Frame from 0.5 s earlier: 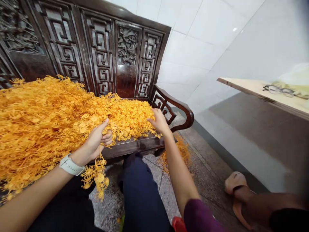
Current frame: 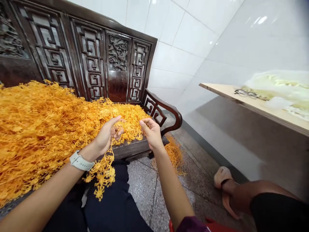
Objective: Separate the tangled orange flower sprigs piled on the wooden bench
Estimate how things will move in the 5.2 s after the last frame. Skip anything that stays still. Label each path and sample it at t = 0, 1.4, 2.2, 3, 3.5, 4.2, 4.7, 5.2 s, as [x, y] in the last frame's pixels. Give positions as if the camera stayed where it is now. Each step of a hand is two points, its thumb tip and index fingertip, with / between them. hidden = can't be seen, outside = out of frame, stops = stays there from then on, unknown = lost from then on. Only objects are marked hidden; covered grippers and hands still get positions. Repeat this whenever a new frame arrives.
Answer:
tangled orange flower sprig bunch: [103, 168] [104, 177] [102, 188] [97, 188] [100, 188] [102, 189] [103, 204] [94, 180]
left hand: [122, 116]/[124, 125] [132, 134]/[131, 143] [134, 150]/[125, 164] [135, 149]/[130, 158] [136, 150]/[128, 160] [143, 150]/[134, 160] [147, 163]/[135, 173] [120, 133]/[119, 143]
right hand: [140, 121]/[140, 123] [140, 129]/[137, 126] [172, 117]/[162, 125] [140, 135]/[139, 136] [146, 136]/[145, 141] [146, 127]/[152, 128] [156, 118]/[160, 123] [169, 120]/[165, 123]

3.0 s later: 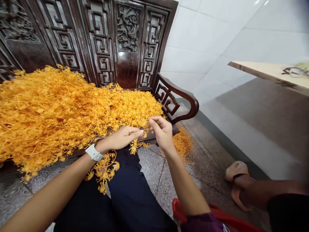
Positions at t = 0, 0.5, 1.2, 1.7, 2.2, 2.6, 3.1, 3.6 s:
tangled orange flower sprig bunch: [107, 164] [110, 164] [111, 166] [112, 177] [105, 157] [105, 161] [109, 163] [124, 163]
left hand: [143, 133]/[138, 142] [145, 135]/[136, 144] [152, 135]/[142, 144] [155, 148]/[143, 155] [128, 117]/[128, 127] [138, 125]/[136, 135] [145, 136]/[136, 143] [151, 145]/[140, 152]
right hand: [150, 121]/[148, 122] [155, 121]/[155, 126] [156, 112]/[162, 113] [168, 104]/[172, 109] [185, 102]/[180, 106] [161, 110]/[164, 109] [145, 127]/[146, 127] [179, 104]/[178, 107]

